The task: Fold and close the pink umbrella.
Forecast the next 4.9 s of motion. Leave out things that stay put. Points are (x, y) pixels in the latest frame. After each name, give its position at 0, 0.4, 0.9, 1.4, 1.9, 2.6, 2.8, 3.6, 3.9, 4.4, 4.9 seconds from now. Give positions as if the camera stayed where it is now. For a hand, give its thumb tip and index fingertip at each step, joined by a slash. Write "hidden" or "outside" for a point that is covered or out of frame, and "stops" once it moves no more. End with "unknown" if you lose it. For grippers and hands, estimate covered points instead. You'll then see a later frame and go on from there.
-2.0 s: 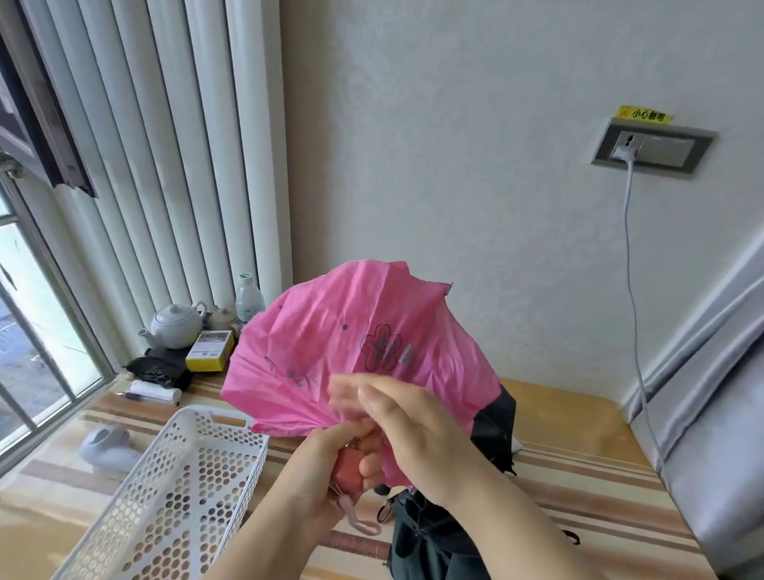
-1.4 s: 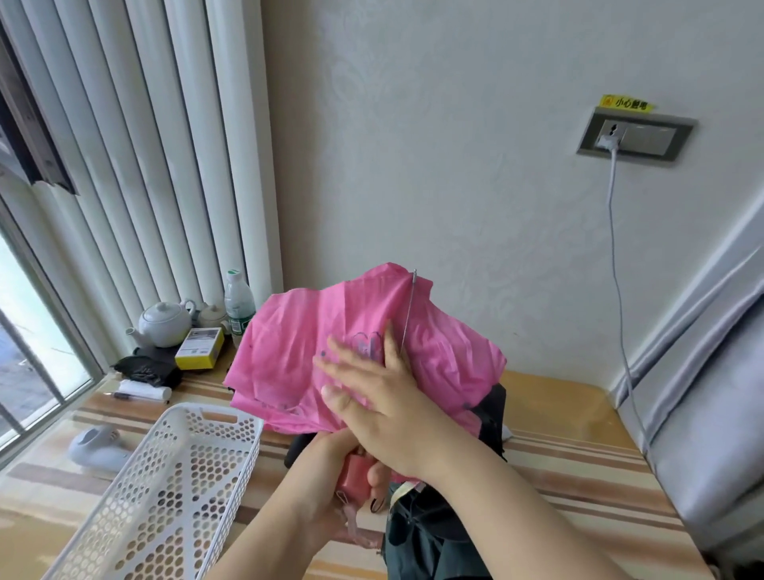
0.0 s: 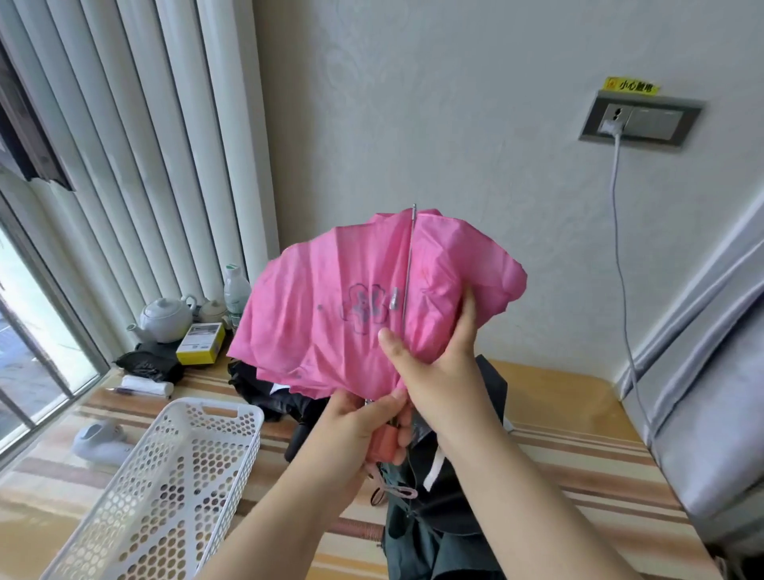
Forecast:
pink folding umbrella: (376, 311) (376, 309) (370, 333) (349, 324) (344, 321) (336, 309) (340, 309) (340, 313) (343, 311) (317, 303) (333, 312)
left hand: (420, 397)/(408, 417) (396, 377)/(392, 387) (369, 393)/(363, 402) (350, 375)/(349, 404) (347, 375)/(340, 409) (339, 363)/(330, 393) (346, 366)/(337, 393) (333, 371)/(325, 389) (326, 365)/(317, 391) (326, 362)/(328, 386) (355, 363)/(362, 391)
right hand: (378, 329)/(465, 271) (485, 327)/(559, 294) (476, 264)/(492, 311) (431, 339)/(439, 355) (433, 383)/(417, 346) (453, 373)/(447, 356) (454, 373)/(423, 349) (492, 346)/(483, 342) (514, 412)/(496, 417) (565, 301)/(521, 272) (398, 356)/(389, 317)

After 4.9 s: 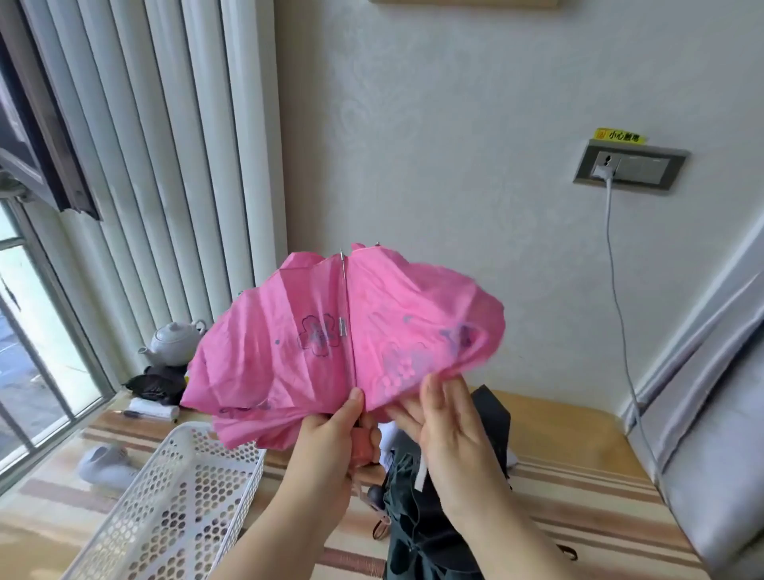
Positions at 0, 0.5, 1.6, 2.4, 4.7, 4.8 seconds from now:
pink folding umbrella: (344, 341) (333, 358) (342, 322) (356, 332) (375, 359) (376, 358)
left hand: (363, 390)/(369, 418) (352, 404)/(359, 441) (349, 378)/(351, 407) (357, 382)/(356, 414) (340, 376)/(334, 407) (385, 401)/(379, 428)
right hand: (406, 384)/(396, 347) (459, 340)/(445, 362) (496, 358)/(527, 293) (522, 334)/(528, 304) (424, 396)/(434, 400) (407, 419)/(373, 458)

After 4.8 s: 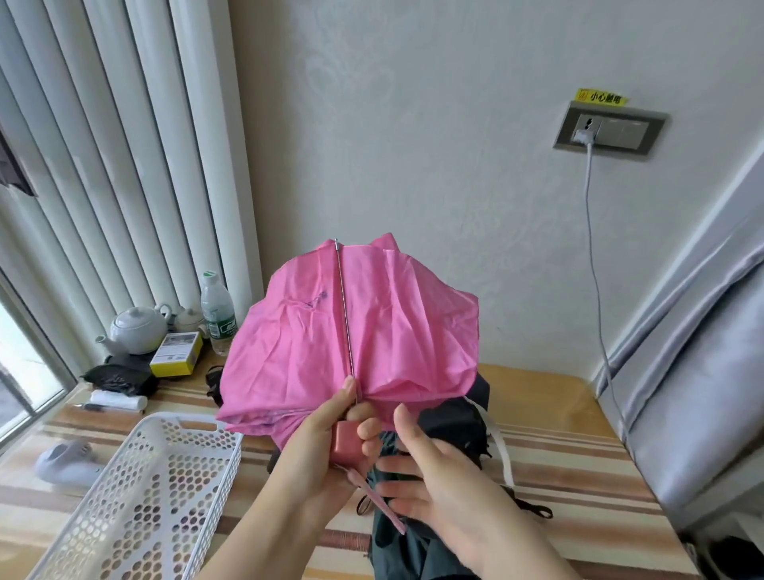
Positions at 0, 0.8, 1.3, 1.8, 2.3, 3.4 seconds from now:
pink folding umbrella: (353, 340) (399, 339) (385, 327) (369, 315) (355, 298) (340, 311)
left hand: (364, 385)/(359, 413) (406, 405)/(409, 410) (387, 368)/(402, 391) (386, 375)/(401, 394) (372, 364)/(376, 374) (347, 392)/(326, 438)
right hand: (388, 403)/(353, 445) (398, 379)/(412, 382) (397, 395)/(380, 409) (487, 336)/(485, 278) (525, 320)/(533, 303) (520, 261)/(562, 272)

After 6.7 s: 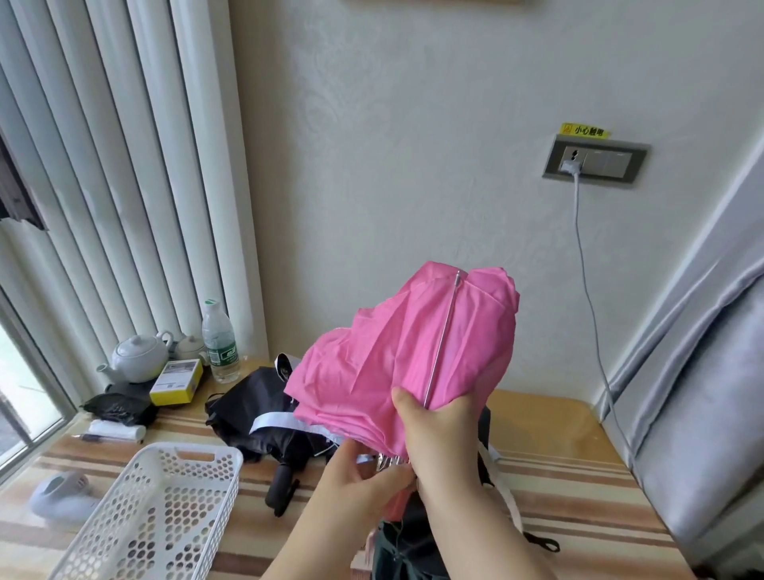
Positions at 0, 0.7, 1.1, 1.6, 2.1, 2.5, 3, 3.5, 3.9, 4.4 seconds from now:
pink folding umbrella: hidden (414, 304) (380, 335) (353, 353) (348, 373) (343, 376) (348, 373) (340, 362) (349, 367) (343, 369)

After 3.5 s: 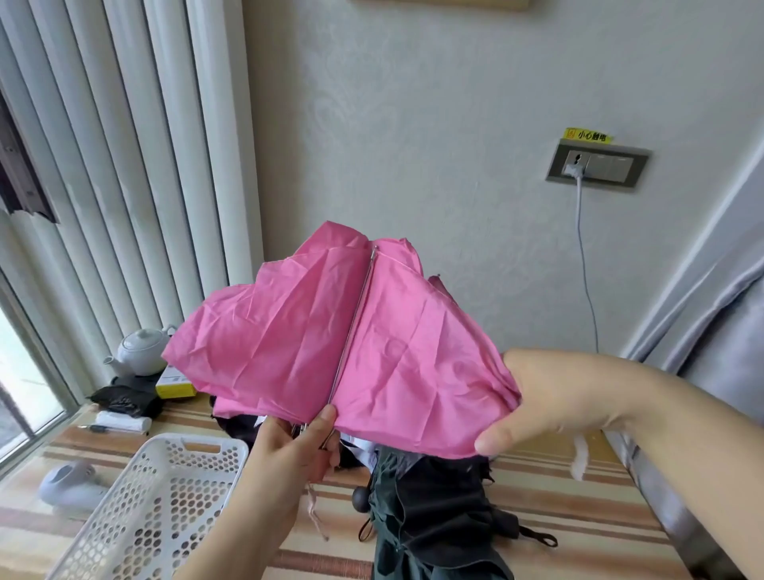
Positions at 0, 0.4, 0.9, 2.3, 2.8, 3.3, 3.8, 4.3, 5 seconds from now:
pink folding umbrella: (352, 353) (361, 357) (355, 360) (321, 339) (360, 327) (391, 334) (388, 350) (410, 353) (411, 345)
left hand: (339, 410)/(329, 440) (358, 415)/(338, 439) (325, 416)/(319, 438) (336, 400)/(338, 445) unknown
right hand: (475, 462)/(476, 412) (480, 458)/(433, 435) (525, 442)/(513, 435) (388, 425)/(383, 365) (245, 399)/(258, 309) (320, 402)/(291, 358) (385, 399)/(450, 343) (412, 391)/(472, 338) (405, 399)/(477, 341)

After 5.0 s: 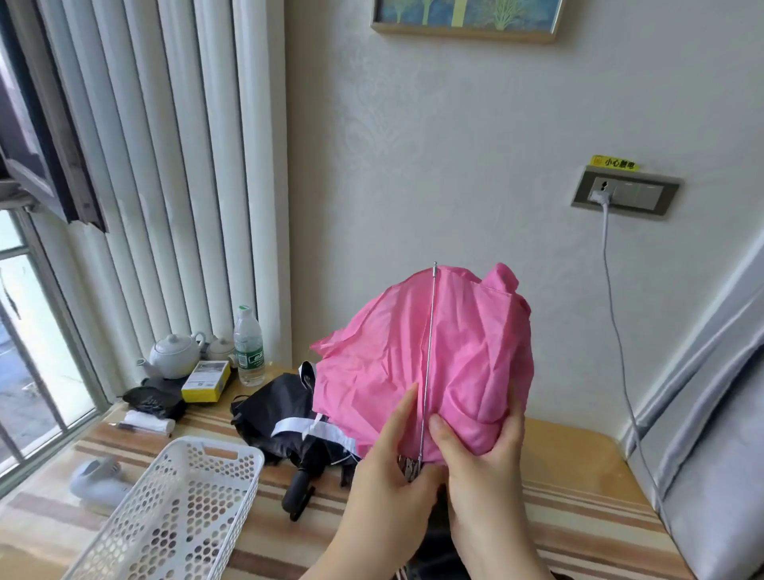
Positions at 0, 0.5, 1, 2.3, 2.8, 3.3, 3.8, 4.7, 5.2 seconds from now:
pink folding umbrella: (427, 365) (404, 402) (413, 464) (445, 482) (423, 491) (429, 488) (412, 471) (406, 469) (418, 487)
left hand: (438, 465)/(427, 383) (373, 544)/(390, 413) (360, 508)/(397, 470) (380, 536)/(411, 475) (349, 529)/(397, 476) (371, 529)/(391, 509) (358, 523)/(374, 489) (356, 529)/(382, 482) (368, 549)/(393, 507)
right hand: (420, 419)/(493, 364) (415, 364)/(450, 299) (357, 368)/(364, 362) (396, 384)/(408, 383) (405, 388)/(398, 388) (384, 375)/(391, 382) (381, 353)/(372, 357) (377, 310)/(393, 290) (331, 396)/(338, 392)

